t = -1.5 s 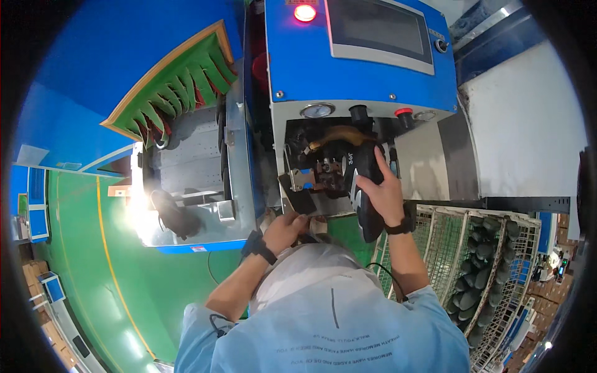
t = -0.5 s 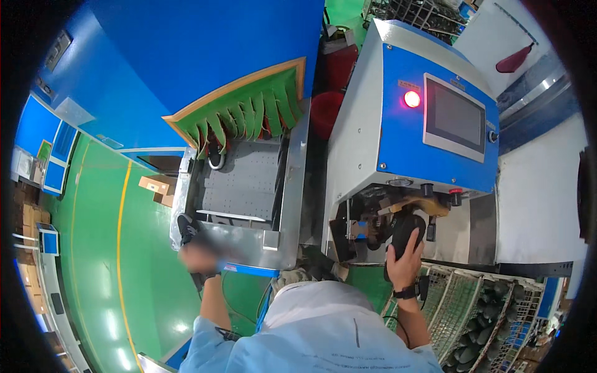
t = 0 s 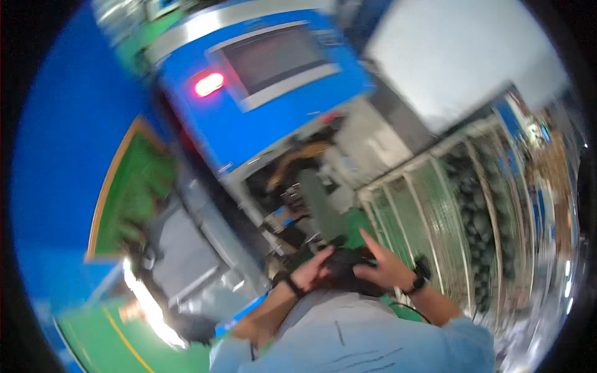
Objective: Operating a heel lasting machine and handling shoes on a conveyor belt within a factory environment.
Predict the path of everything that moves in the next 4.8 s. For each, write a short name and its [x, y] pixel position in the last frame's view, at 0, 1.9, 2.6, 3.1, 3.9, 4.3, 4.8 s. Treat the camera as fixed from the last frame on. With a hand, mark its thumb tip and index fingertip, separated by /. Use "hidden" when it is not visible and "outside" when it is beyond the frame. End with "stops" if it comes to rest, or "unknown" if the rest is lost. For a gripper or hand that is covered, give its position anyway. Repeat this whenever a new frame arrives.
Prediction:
black sneaker with white markings: [350, 270] [228, 276] [208, 299] stops
black sneaker with white markings: [145, 247] [145, 247] [147, 260] [168, 248] [364, 219] [335, 195] [326, 191]
green shoe last: hidden hidden hidden hidden [330, 204] [327, 197] [324, 188]
left hand: [317, 252]/[331, 262] [236, 295]/[228, 292] [149, 254]/[140, 255] [175, 258]/[177, 254] [349, 261]/[345, 273] [304, 236]/[309, 238] [301, 230]/[307, 234]
right hand: [355, 268]/[355, 235] [445, 216]/[444, 213] [243, 167]/[239, 147] [243, 171]/[238, 150] [356, 202]/[349, 196] [321, 195]/[318, 157] [317, 186]/[311, 153]

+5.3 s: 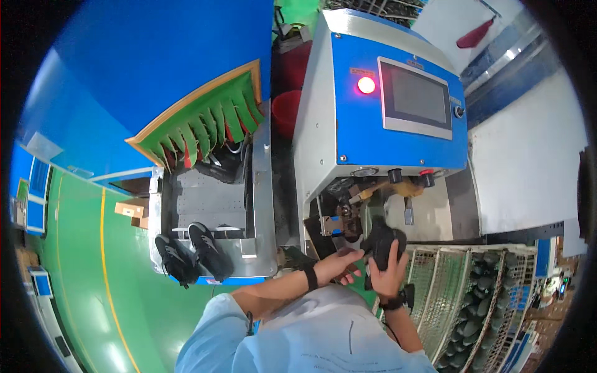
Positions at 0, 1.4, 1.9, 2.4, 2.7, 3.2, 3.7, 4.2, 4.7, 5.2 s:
black sneaker with white markings: [210, 252] [210, 252] [210, 252] [204, 247] [207, 254] outside hidden hidden hidden hidden
black sneaker with white markings: [384, 247] [371, 294] [297, 260] [235, 248] [226, 249] outside hidden hidden hidden hidden
black sneaker with white markings: [219, 166] [219, 166] [219, 166] [219, 166] [219, 166] [219, 166] [219, 166] [220, 175] [227, 189] [346, 246]
left hand: [359, 251]/[360, 261] [384, 290]/[378, 278] [274, 285]/[270, 273] [240, 273]/[233, 271] [234, 272]/[225, 271] outside [214, 325]/[208, 316] [208, 175]/[205, 164] [234, 204]/[221, 206] [332, 287]/[310, 250]
right hand: [373, 260]/[394, 241] outside [430, 349]/[430, 349] [402, 257]/[402, 252] [374, 256]/[375, 249] [353, 251]/[350, 243] [383, 186]/[388, 166] [349, 172]/[362, 140] [346, 163]/[361, 135] [354, 260]/[350, 203]

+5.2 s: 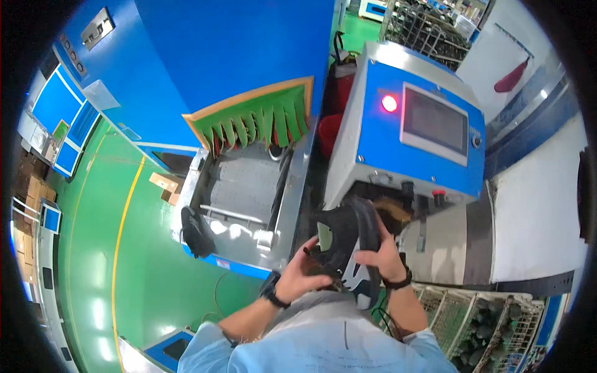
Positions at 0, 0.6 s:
black sneaker with white markings: [353, 247] [397, 272]
green shoe last: [325, 236] [380, 251]
left hand: [329, 282]/[319, 246] [366, 289]/[356, 297]
right hand: [355, 257]/[365, 208] [399, 266]/[411, 243]

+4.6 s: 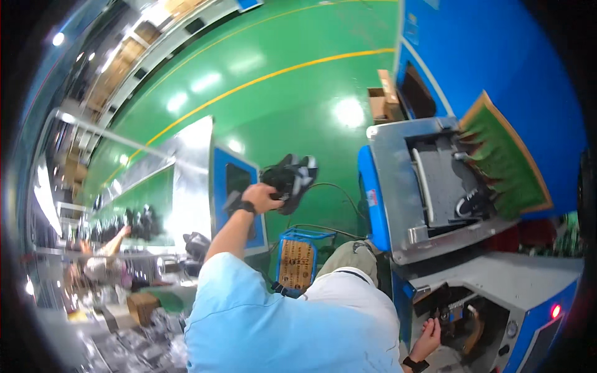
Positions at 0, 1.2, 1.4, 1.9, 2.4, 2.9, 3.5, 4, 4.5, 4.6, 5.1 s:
black sneaker with white markings: [474, 202] [481, 201] [476, 194] [488, 299] [444, 370] [449, 372] [463, 347] [450, 357] [409, 339] [415, 340] outside
green shoe last: hidden hidden hidden hidden hidden hidden hidden [461, 341] [449, 340] [441, 348] outside
left hand: [281, 203]/[274, 194] [469, 208]/[463, 190] [465, 203]/[463, 188] [442, 286]/[451, 279] [423, 335]/[419, 332] [422, 329]/[409, 324] [422, 305]/[415, 300] [432, 338]/[419, 335] [414, 313]/[407, 310] [417, 312]/[411, 307] [364, 364]/[376, 363]
right hand: [432, 323]/[435, 319] [521, 312]/[531, 308] [522, 309]/[532, 305] [462, 303]/[485, 306] [422, 357]/[451, 357] [442, 358]/[460, 361] [453, 336]/[474, 342] [415, 349]/[440, 358] [438, 329]/[440, 334] [430, 340]/[433, 344] outside

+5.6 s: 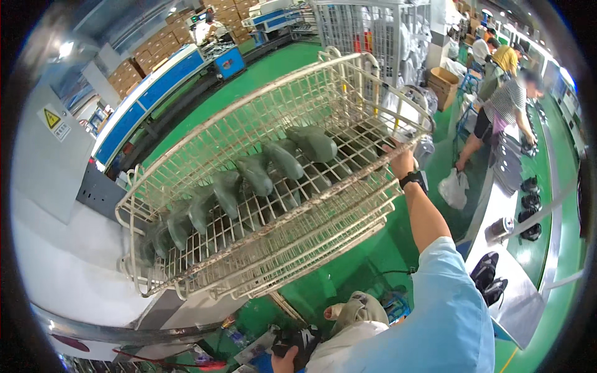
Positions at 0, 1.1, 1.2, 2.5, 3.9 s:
black sneaker with white markings: [297, 343] outside stops
left hand: [292, 348]/[284, 341] outside outside outside outside
right hand: [384, 148]/[388, 141] outside outside outside outside

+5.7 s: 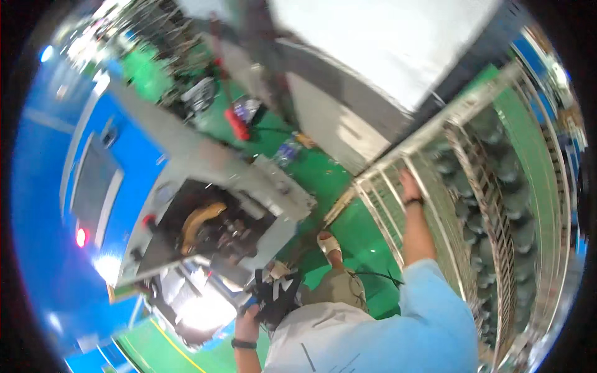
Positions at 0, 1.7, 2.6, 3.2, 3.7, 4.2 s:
black sneaker with white markings: [163, 239] [163, 239] [175, 255] [186, 288] [279, 268] [244, 238]
left hand: [258, 305]/[257, 298] outside [178, 260]/[180, 256] [195, 295]/[199, 276] [234, 294]/[243, 289] [243, 290]/[250, 288]
right hand: [412, 172]/[417, 165] [198, 272]/[197, 268] [131, 252]/[114, 233] [184, 317]/[153, 269] [278, 251]/[268, 237] [236, 242]/[216, 209]

